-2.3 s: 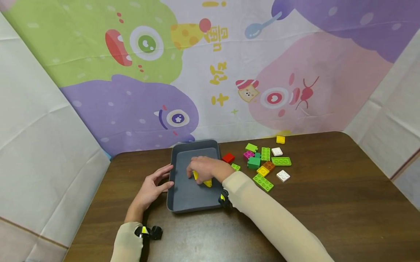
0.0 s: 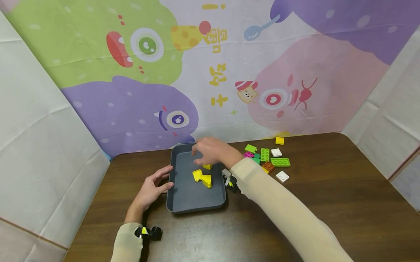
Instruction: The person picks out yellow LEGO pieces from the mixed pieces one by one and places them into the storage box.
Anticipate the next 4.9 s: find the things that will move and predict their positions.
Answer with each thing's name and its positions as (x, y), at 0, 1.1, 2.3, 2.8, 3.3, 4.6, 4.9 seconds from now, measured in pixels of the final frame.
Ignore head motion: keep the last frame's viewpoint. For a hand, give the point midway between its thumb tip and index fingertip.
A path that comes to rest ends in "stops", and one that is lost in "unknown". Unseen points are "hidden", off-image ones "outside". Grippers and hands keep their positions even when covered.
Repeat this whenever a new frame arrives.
right hand: (193, 159) (209, 148) (227, 143) (236, 141) (244, 140) (268, 137) (268, 136)

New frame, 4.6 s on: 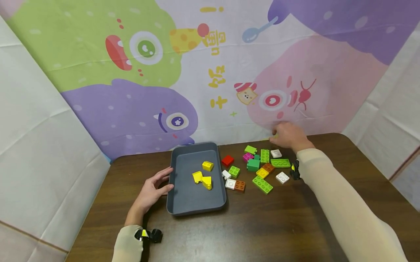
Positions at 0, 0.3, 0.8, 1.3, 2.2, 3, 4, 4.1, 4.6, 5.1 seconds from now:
right hand: (268, 138) (268, 137) (267, 141) (266, 144) (270, 147) (272, 149) (272, 146) (273, 146) (274, 142) (272, 142)

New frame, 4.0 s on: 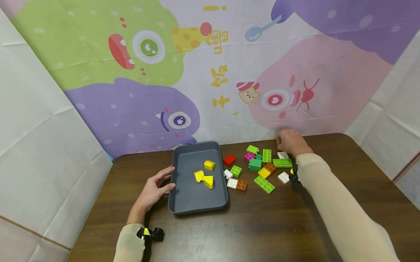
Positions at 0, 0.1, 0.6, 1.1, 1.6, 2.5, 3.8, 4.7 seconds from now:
right hand: (275, 146) (275, 146) (276, 142) (274, 142) (269, 140) (255, 139) (230, 143) (213, 149)

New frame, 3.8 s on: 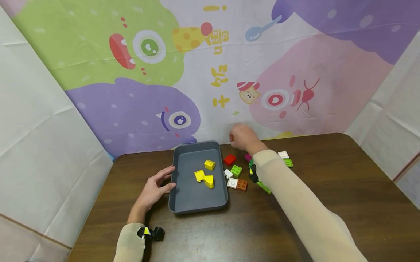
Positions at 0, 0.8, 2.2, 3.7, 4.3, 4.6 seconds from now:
right hand: (230, 142) (213, 149) (195, 160) (198, 169) stops

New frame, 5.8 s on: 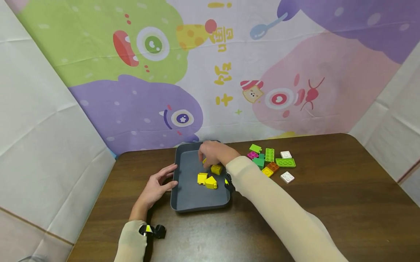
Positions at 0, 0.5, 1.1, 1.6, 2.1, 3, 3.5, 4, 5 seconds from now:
right hand: (201, 163) (203, 158) (199, 158) (200, 159) (203, 161) (218, 161) (229, 163) (238, 166) (250, 168)

